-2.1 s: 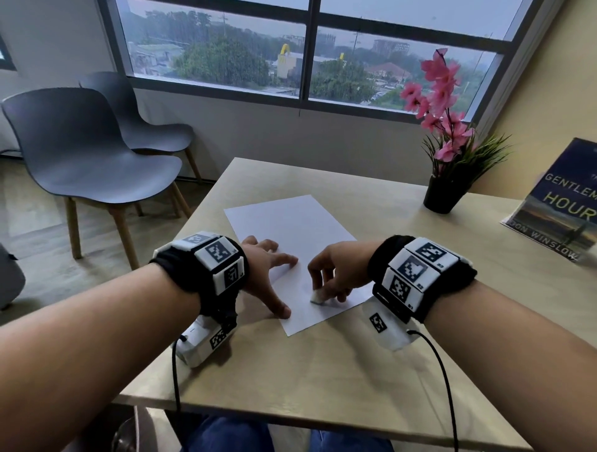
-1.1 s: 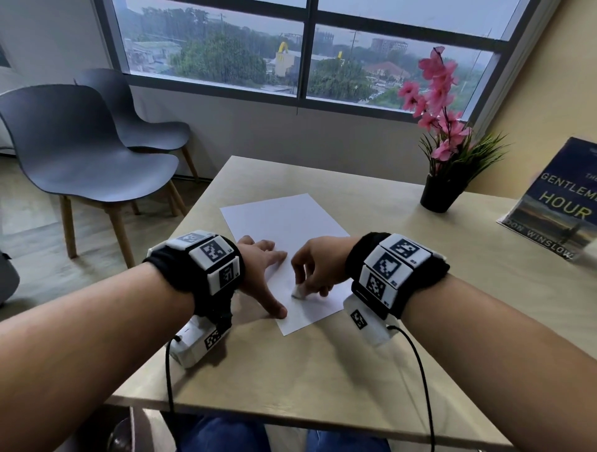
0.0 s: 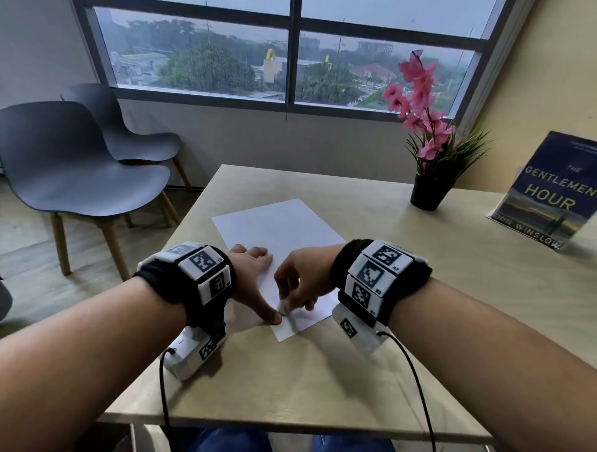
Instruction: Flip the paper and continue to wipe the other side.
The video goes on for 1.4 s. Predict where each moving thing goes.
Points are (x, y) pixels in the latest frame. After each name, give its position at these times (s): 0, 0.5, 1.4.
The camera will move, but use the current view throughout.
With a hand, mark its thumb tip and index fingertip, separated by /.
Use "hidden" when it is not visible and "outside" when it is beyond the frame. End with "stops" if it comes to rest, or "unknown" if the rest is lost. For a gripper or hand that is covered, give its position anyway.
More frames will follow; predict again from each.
white sheet of paper: (285, 250) (285, 250) (281, 270)
small white eraser: (285, 308) (306, 279) (307, 296)
left hand: (281, 318)/(271, 251) (282, 314)/(273, 253) (248, 242)/(237, 199)
right hand: (279, 307)/(286, 299) (303, 281)/(310, 276) (301, 293)/(307, 282)

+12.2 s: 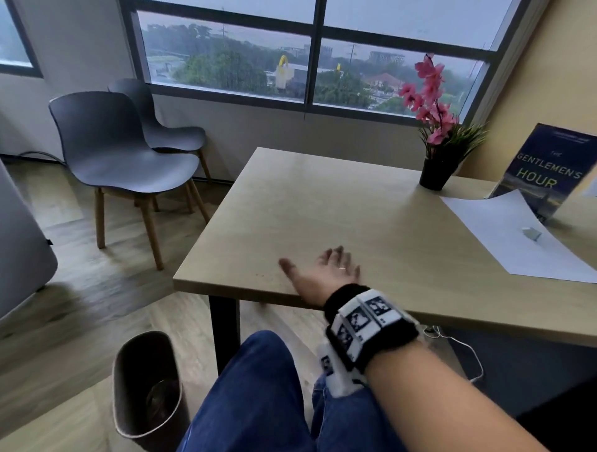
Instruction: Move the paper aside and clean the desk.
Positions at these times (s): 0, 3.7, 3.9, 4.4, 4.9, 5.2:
brown oval trash bin: (149, 391) hidden hidden hidden (151, 347) (156, 348)

